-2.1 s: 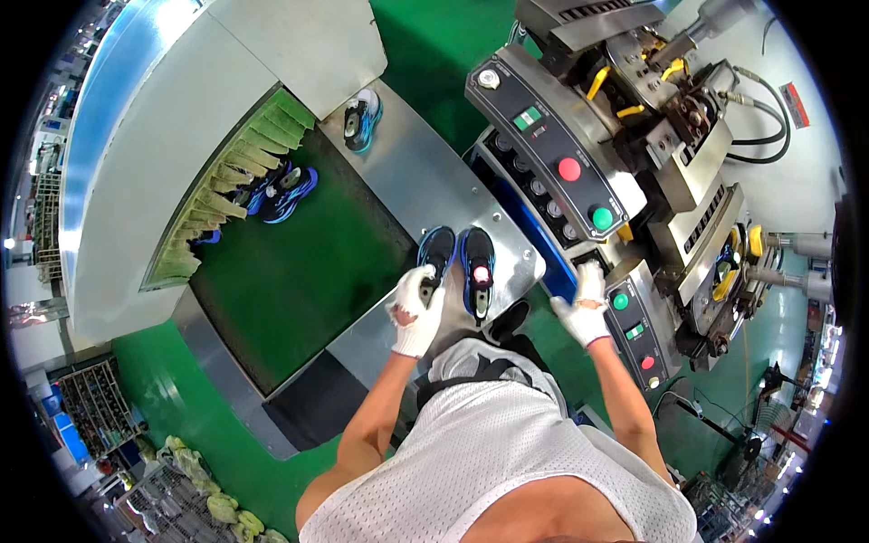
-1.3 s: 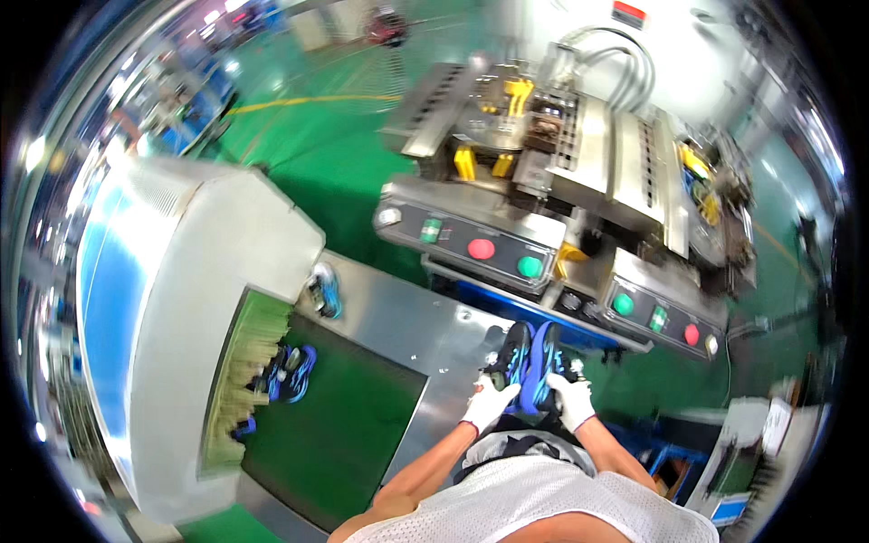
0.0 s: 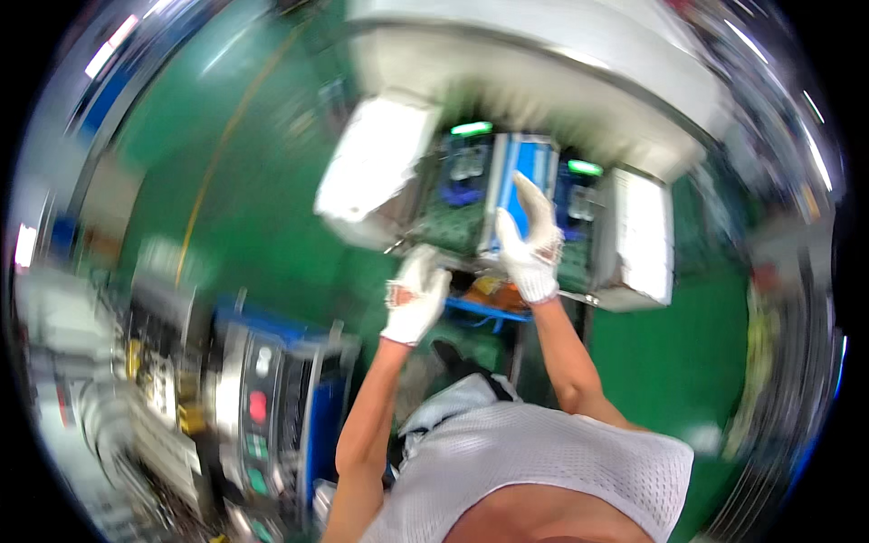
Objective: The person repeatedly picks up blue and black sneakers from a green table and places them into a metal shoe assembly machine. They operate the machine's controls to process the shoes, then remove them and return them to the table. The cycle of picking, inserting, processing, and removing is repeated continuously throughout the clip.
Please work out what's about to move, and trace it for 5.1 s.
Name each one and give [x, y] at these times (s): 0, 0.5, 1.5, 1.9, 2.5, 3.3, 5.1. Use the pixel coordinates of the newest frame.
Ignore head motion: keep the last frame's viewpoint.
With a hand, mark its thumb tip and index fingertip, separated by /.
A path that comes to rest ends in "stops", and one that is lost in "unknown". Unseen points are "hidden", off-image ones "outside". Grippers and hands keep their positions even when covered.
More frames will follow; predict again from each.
black and blue sneaker: outside outside [384, 534] [330, 525] [226, 467] [221, 449] [174, 485]
black and blue sneaker: hidden hidden hidden [156, 470] [156, 470] [168, 448] [354, 510]
left hand: [440, 276]/[428, 253] [368, 517]/[371, 517] [382, 542]/outside [316, 539]/outside [220, 514]/[208, 517] [175, 448]/[169, 457] [356, 500]/[356, 508]
right hand: [497, 217]/[517, 184] [375, 388]/[362, 373] [375, 511]/[359, 506] [335, 531]/[326, 515] [226, 477]/[221, 465] [224, 468]/[212, 444] [270, 458]/[244, 471]

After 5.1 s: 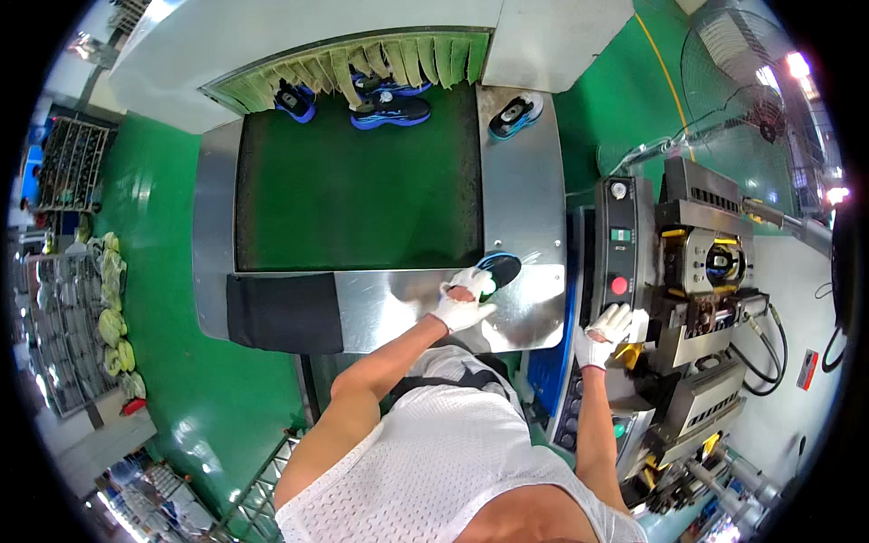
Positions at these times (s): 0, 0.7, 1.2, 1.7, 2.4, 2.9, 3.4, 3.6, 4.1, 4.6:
black and blue sneaker: [295, 102] [297, 109] [328, 161] [590, 346] [579, 506] [594, 509] [672, 432] [669, 424] [685, 443] [685, 443]
black and blue sneaker: hidden hidden hidden [688, 466] [671, 440] [673, 432] [611, 416] [535, 340] [496, 287] [507, 315]
left hand: [491, 309]/[486, 280] [285, 103]/[281, 97] [314, 165]/[309, 161] [559, 362]/[568, 361] [672, 443]/[682, 419] [677, 435]/[682, 415] [596, 408]/[617, 384] [515, 341]/[530, 307] [484, 314]/[468, 297] [475, 312]/[476, 276]
right hand: [596, 325]/[629, 302] [549, 402]/[574, 392] [506, 363]/[528, 352] [544, 349]/[568, 338] [553, 499]/[556, 496] [570, 509]/[566, 507] [677, 424]/[670, 430] [670, 415]/[665, 422] [637, 415]/[665, 422] [501, 354]/[530, 344]

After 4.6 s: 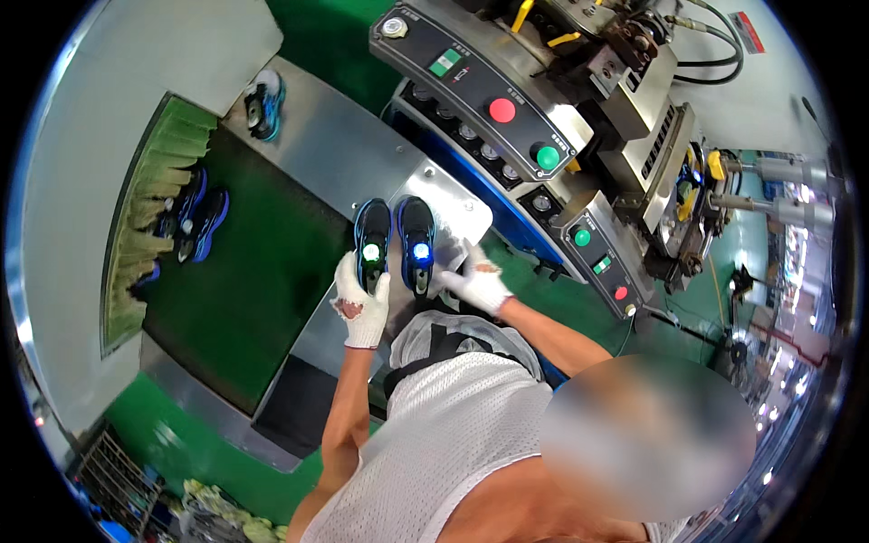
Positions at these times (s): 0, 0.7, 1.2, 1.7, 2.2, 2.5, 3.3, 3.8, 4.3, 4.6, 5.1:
black and blue sneaker: hidden hidden hidden hidden hidden hidden hidden [611, 13] [611, 13] [611, 13] [570, 6]
black and blue sneaker: [372, 242] [469, 251] [611, 417] [649, 463] [651, 461] [651, 461] [651, 461] [651, 461] hidden hidden hidden
black and blue sneaker: [417, 244] [509, 278] [600, 451] [595, 491] [613, 498] [613, 498] [613, 498] [613, 498] hidden hidden hidden
black and blue sneaker: [202, 225] [202, 225] [202, 225] [202, 225] [202, 225] [202, 225] [270, 255] [446, 269] [640, 196] [624, 185] [612, 194]
left hand: [383, 277]/[350, 254] [457, 278]/[434, 261] [570, 398]/[579, 369] [614, 447]/[627, 431] [477, 288]/[464, 281] [282, 232]/[271, 229] [270, 263]/[250, 254] [434, 247]/[446, 206] [533, 68]/[542, 43] [534, 23]/[530, 2] [550, 2]/outside
right hand: [443, 278]/[462, 242] [491, 290]/[491, 286] [565, 443]/[564, 438] [581, 482]/[567, 497] [564, 345]/[566, 335] [517, 305]/[522, 292] [472, 284]/[476, 274] [484, 241]/[453, 249] [660, 245]/[624, 186] [638, 232]/[614, 190] [618, 230]/[609, 215]

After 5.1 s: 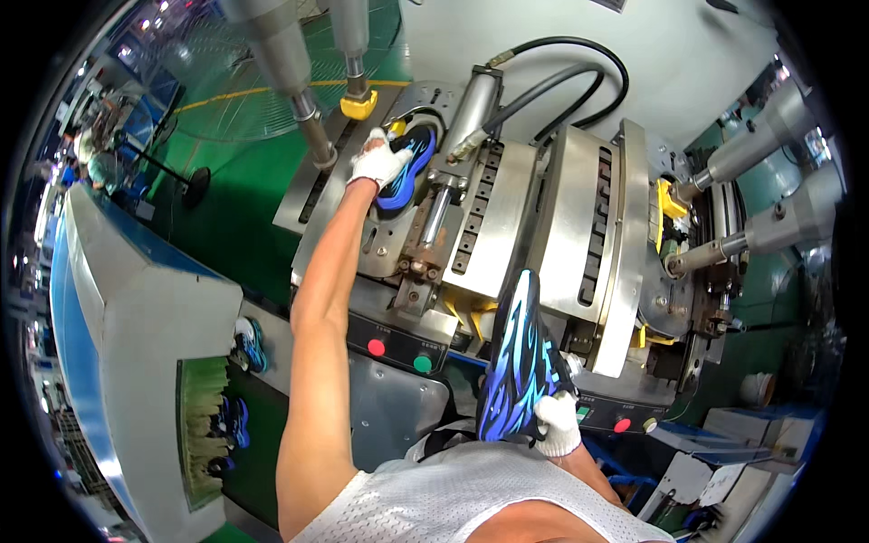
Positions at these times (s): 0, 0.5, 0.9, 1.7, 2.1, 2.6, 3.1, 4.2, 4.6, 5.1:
black and blue sneaker: [406, 166] [310, 350] [346, 429] [359, 428] [360, 436] stops
black and blue sneaker: hidden hidden hidden hidden hidden hidden hidden [627, 245] [646, 264] [448, 442]
black and blue sneaker: [523, 360] [375, 207] [432, 167] [395, 178] [395, 178] hidden hidden hidden hidden hidden
black and blue sneaker: [221, 466] [221, 466] [221, 466] [221, 466] [221, 466] [226, 461] [307, 466] [638, 442] [659, 404] [622, 238]
left hand: [408, 153]/[381, 138] [327, 359]/[299, 339] [362, 448]/[342, 441] [383, 435]/[360, 430] [261, 465]/[251, 466] [221, 463]/[217, 462] [304, 468]/[299, 465] [631, 253]/[614, 228] [639, 253]/[615, 236] [435, 457]/[414, 428]
right hand: [529, 403]/[529, 379] [391, 196]/[394, 183] [423, 158]/[429, 148] [428, 346]/[418, 302] [457, 375]/[449, 338] [476, 439]/[489, 409] [360, 481]/[349, 459] [629, 471]/[634, 445] [653, 427]/[652, 418] [615, 235]/[631, 237]

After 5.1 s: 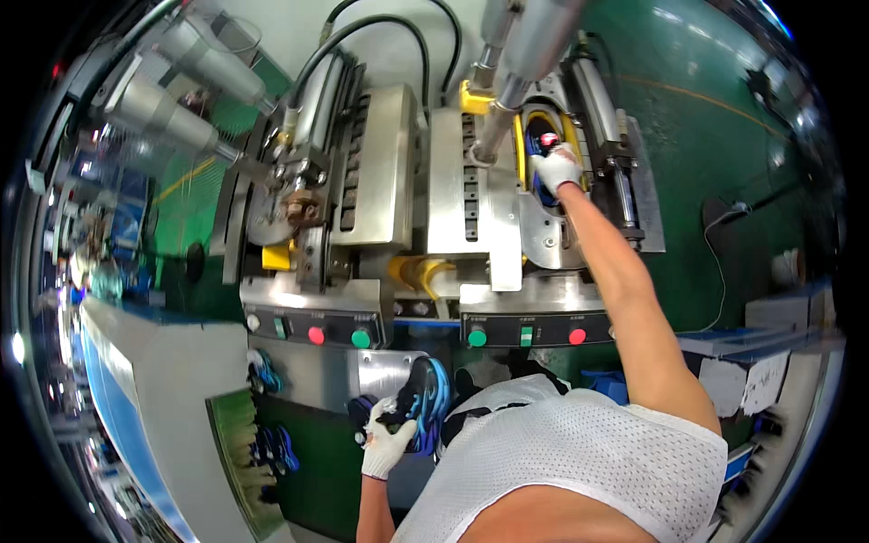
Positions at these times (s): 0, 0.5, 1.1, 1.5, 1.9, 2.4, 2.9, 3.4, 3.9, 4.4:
black and blue sneaker: [361, 414] [361, 414] [369, 424] [378, 411] [517, 412] [724, 442] [735, 436] hidden hidden hidden
black and blue sneaker: [422, 403] [392, 395] [393, 406] [396, 404] [550, 426] [695, 509] [726, 496] hidden hidden hidden
black and blue sneaker: [545, 155] [546, 187] [546, 187] hidden hidden hidden hidden hidden hidden hidden
black and blue sneaker: [286, 441] [286, 441] [286, 441] [286, 441] [286, 441] [286, 441] [286, 441] [286, 441] [297, 440] [351, 437]
left hand: [414, 420]/[391, 397] [416, 397]/[392, 402] [398, 433]/[370, 429] [398, 421]/[379, 418] [503, 430]/[496, 400] [701, 449]/[717, 412] [670, 444]/[680, 429] [333, 422]/[327, 420] [303, 447]/[292, 448] [349, 448]/[340, 441]
right hand: [533, 154]/[555, 149] [512, 208]/[531, 169] [419, 423]/[423, 384] [406, 410]/[423, 400] [544, 436]/[547, 432] [684, 507]/[688, 519] [719, 476]/[731, 480] [536, 391]/[541, 373] [501, 398]/[511, 378] [405, 421]/[421, 407]

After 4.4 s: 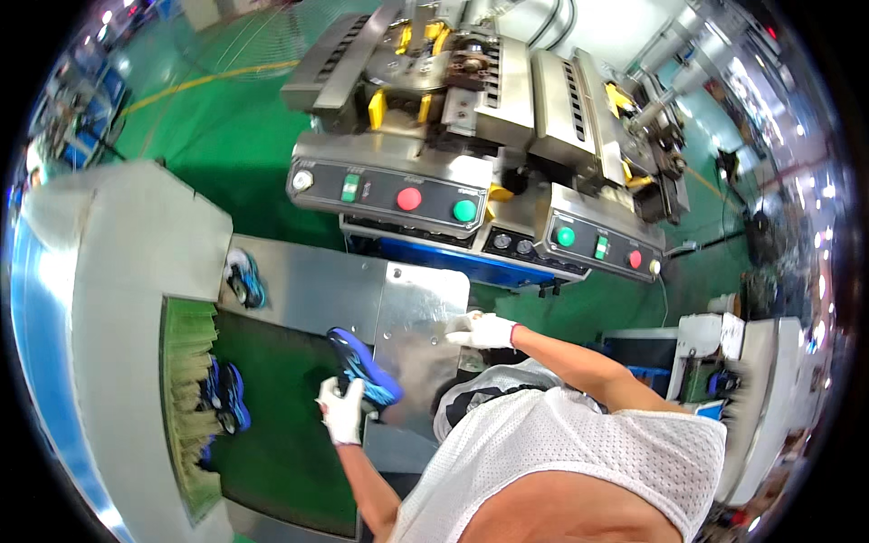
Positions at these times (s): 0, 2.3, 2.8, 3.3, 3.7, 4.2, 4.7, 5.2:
black and blue sneaker: hidden [373, 148] [370, 357] [372, 365] [368, 351] stops
black and blue sneaker: [361, 371] [461, 103] [414, 82] [401, 85] [406, 74] [406, 74] hidden hidden
black and blue sneaker: [206, 452] [206, 452] [206, 452] [206, 452] [206, 452] [206, 452] [217, 447] [279, 464]
left hand: [360, 382]/[341, 378] [371, 165]/[334, 149] [387, 372]/[358, 372] [391, 377]/[361, 380] [390, 357]/[363, 361] [355, 380]/[339, 377] [215, 447]/[214, 454] [284, 467]/[281, 467]
right hand: [449, 340]/[456, 332] [475, 114]/[469, 110] [404, 74]/[409, 72] [386, 89]/[398, 88] [375, 74]/[386, 63] [447, 240]/[439, 192] [490, 291]/[485, 264] [471, 336]/[468, 309]

